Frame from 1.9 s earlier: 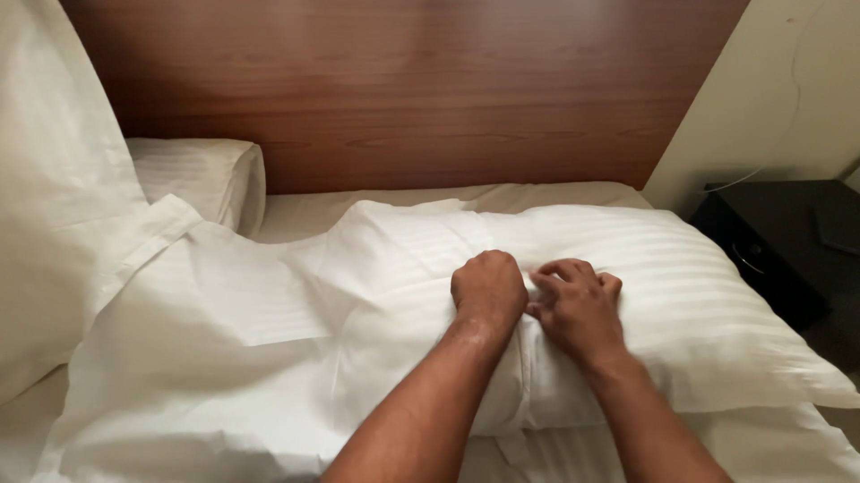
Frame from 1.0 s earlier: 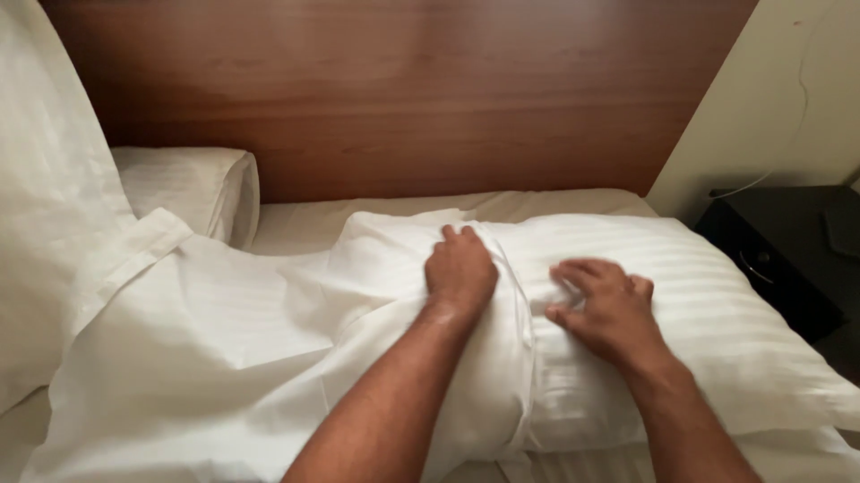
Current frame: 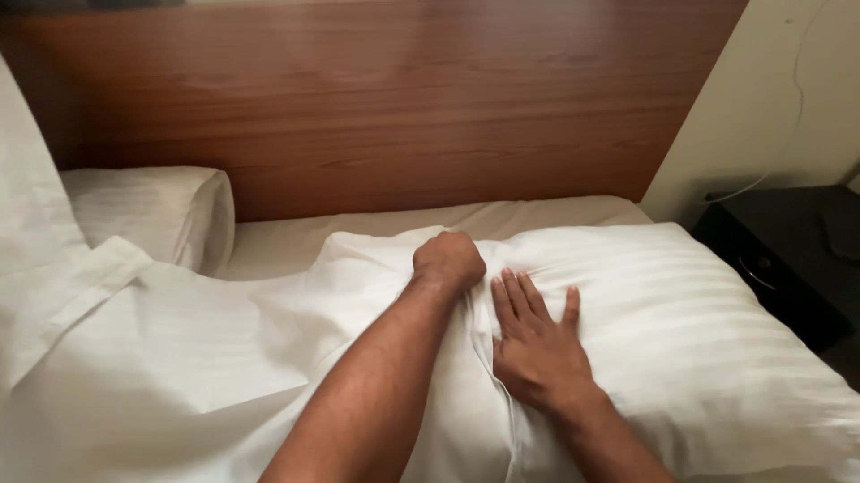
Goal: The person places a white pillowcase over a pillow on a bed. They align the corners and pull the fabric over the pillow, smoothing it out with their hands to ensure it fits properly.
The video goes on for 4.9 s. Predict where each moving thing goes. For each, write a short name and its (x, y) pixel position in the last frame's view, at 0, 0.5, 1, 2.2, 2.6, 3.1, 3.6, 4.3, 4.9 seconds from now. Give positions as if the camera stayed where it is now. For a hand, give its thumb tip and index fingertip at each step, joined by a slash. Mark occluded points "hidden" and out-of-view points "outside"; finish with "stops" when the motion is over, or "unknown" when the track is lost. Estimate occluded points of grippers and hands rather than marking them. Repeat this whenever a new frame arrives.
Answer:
white pillowcase: (255, 373) (255, 365) (261, 365) (247, 363) (255, 344) (249, 344) (258, 348) (265, 362) (263, 388)
white striped pillow: (632, 349) (622, 340) (624, 331) (610, 344) (601, 328) (597, 323) (600, 335) (613, 349) (621, 359)
left hand: (472, 260)/(464, 258) (471, 240)/(461, 235) (499, 232)/(496, 233) (444, 234)/(434, 229) (459, 217)/(461, 221) (449, 222)/(446, 221) (473, 237)/(466, 227) (495, 275)/(480, 264) (505, 302)/(488, 297)
right hand: (500, 334)/(498, 276) (499, 326)/(485, 288) (488, 315)/(477, 306) (477, 315)/(475, 268) (470, 336)/(457, 285) (473, 346)/(460, 300) (477, 337)/(472, 296) (484, 344)/(477, 298) (474, 362)/(480, 304)

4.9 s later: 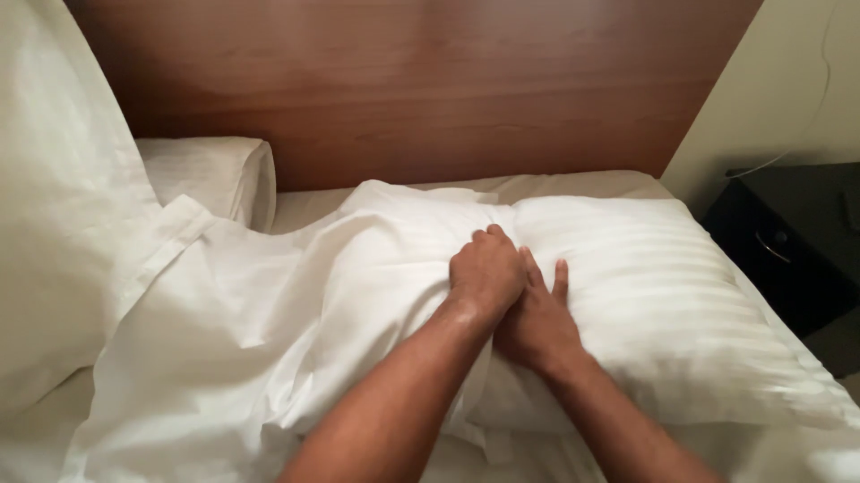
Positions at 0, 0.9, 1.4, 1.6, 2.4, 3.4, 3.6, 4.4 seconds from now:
white pillowcase: (296, 329) (290, 332) (300, 330) (300, 329) (344, 279) (354, 189) (340, 127) (343, 266)
white striped pillow: (618, 311) (604, 306) (606, 308) (604, 307) (561, 271) (572, 198) (568, 96) (542, 242)
left hand: (514, 260)/(499, 255) (482, 400)/(479, 398) (504, 435)/(500, 434) (508, 427)/(503, 426) (399, 206)/(384, 184) (389, 123)/(379, 89) (341, 45)/(345, 28) (357, 340)/(356, 336)
right hand: (484, 313)/(491, 262) (493, 312)/(500, 264) (500, 314)/(501, 264) (500, 311)/(500, 261) (507, 213)/(518, 186) (529, 132)/(559, 104) (544, 78)/(580, 49) (495, 333)/(498, 321)

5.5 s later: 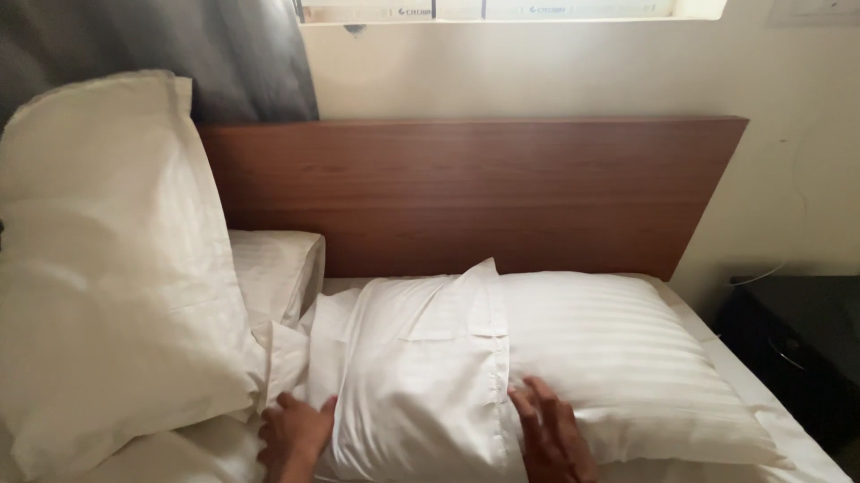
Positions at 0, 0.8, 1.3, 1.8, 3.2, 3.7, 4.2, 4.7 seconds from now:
white pillowcase: (390, 376) (382, 376) (382, 397) (341, 395) (351, 367) (371, 370) (376, 368) (368, 367)
white striped pillow: (591, 365) (595, 363) (596, 368) (597, 364) (574, 359) (563, 354) stops
left hand: (330, 395)/(289, 397) (231, 451)/(210, 456) (250, 332)/(238, 325) (107, 449)/(124, 428) (301, 264)/(298, 263) (322, 306)/(302, 283) (352, 305)/(351, 301) (339, 281)/(324, 289)
right hand: (528, 424)/(514, 387) (533, 430)/(502, 405) (532, 439)/(502, 417) (528, 434)/(501, 417) (437, 365)/(454, 328) stops

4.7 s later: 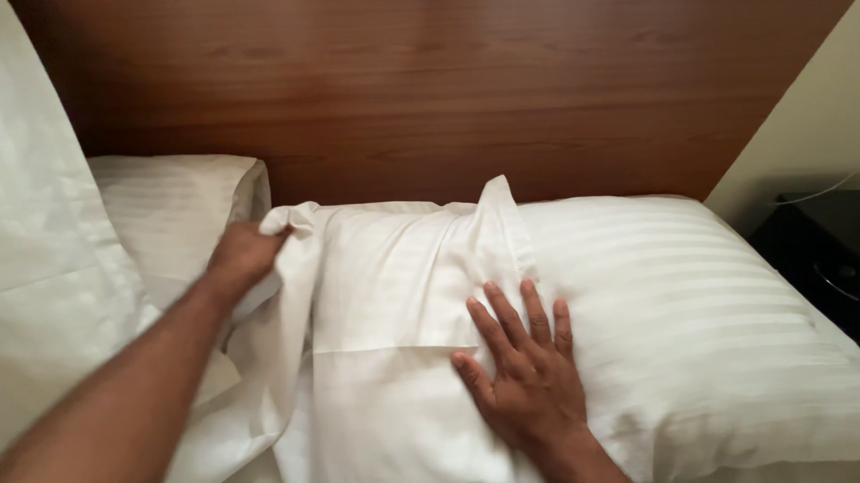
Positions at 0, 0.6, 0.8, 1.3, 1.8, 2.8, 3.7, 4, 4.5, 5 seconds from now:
white pillowcase: (349, 346) (327, 340) (319, 342) (297, 337) (271, 335) (289, 403) (306, 422) (301, 431) (305, 404) (305, 394)
white striped pillow: (645, 333) (643, 332) (643, 332) (647, 335) (662, 339) (696, 354) (694, 364) (697, 374) (692, 367) (686, 372)
left hand: (298, 232)/(279, 244) (250, 142)/(253, 163) (233, 246)/(209, 226) (161, 195)/(163, 186) (81, 147)/(53, 128) outside outside outside outside outside
right hand: (457, 358)/(475, 300) (458, 358)/(476, 301) (459, 358)/(476, 300) (459, 357)/(478, 300) (464, 361)/(483, 303) (570, 434)/(582, 427) (600, 458)/(595, 455) outside/(594, 462) (633, 465)/(626, 457) (615, 461)/(608, 448)

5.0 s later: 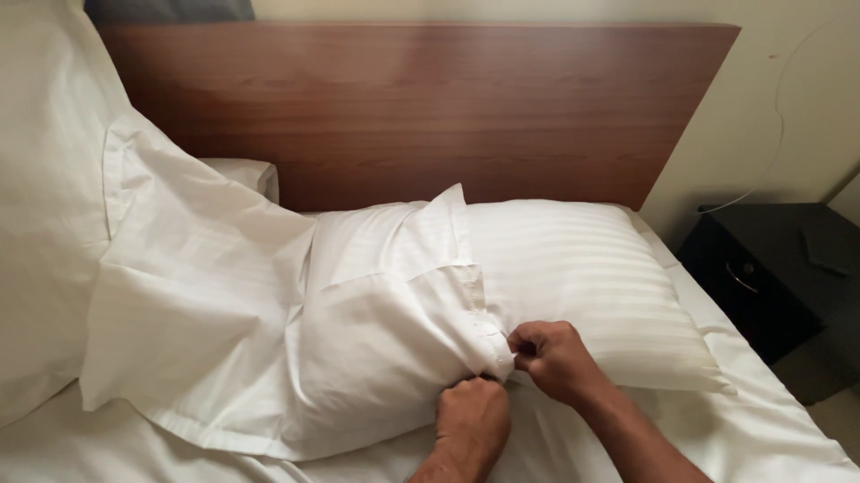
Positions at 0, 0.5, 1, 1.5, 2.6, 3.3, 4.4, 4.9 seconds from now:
white pillowcase: (298, 311) (295, 317) (298, 309) (296, 311) (295, 298) (303, 289) (307, 295) (318, 308)
white striped pillow: (567, 295) (574, 299) (575, 292) (583, 295) (600, 284) (603, 287) (600, 290) (609, 298)
left hand: (490, 403)/(490, 410) (529, 453)/(515, 456) (501, 313)/(477, 309) (535, 311)/(518, 316) (529, 223)/(504, 216) (525, 226)/(525, 225) (525, 256)/(511, 250) (504, 328)/(483, 311)
right hand: (518, 359)/(513, 349) (516, 376)/(498, 367) (525, 357)/(500, 334) (524, 363)/(513, 366) (534, 301)/(526, 287) (518, 298)/(508, 304) (517, 303)/(513, 305) (515, 315)/(513, 310)

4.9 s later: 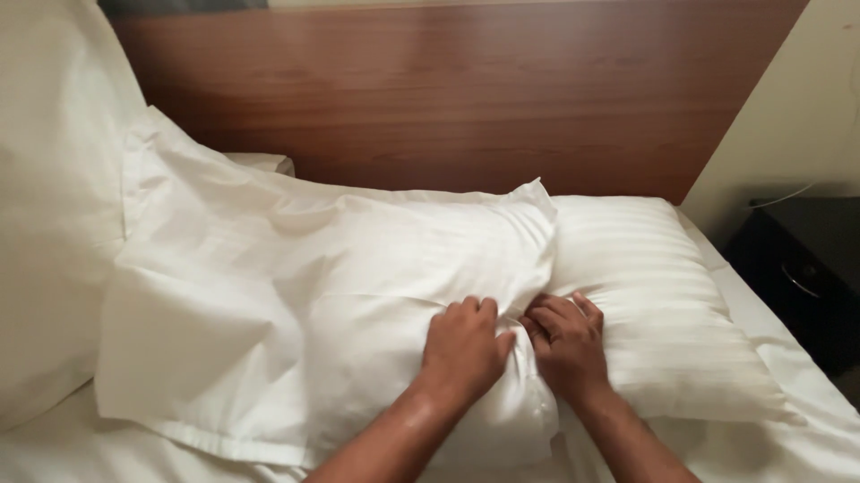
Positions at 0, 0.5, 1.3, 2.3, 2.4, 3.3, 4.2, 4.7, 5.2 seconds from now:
left hand: (516, 336)/(493, 317) (495, 352)/(485, 345) (547, 403)/(534, 396) (553, 459)/(534, 445) (551, 458)/(533, 442) (537, 438)/(531, 432) (528, 372)/(516, 369) (545, 374)/(525, 373) (545, 385)/(524, 365)
right hand: (528, 321)/(527, 316) (544, 369)/(531, 334) (534, 359)/(528, 355) (540, 353)/(528, 326) (539, 356)/(528, 331) (546, 329)/(539, 332) (518, 322)/(537, 303) (552, 312)/(552, 300) (540, 306)/(568, 272)

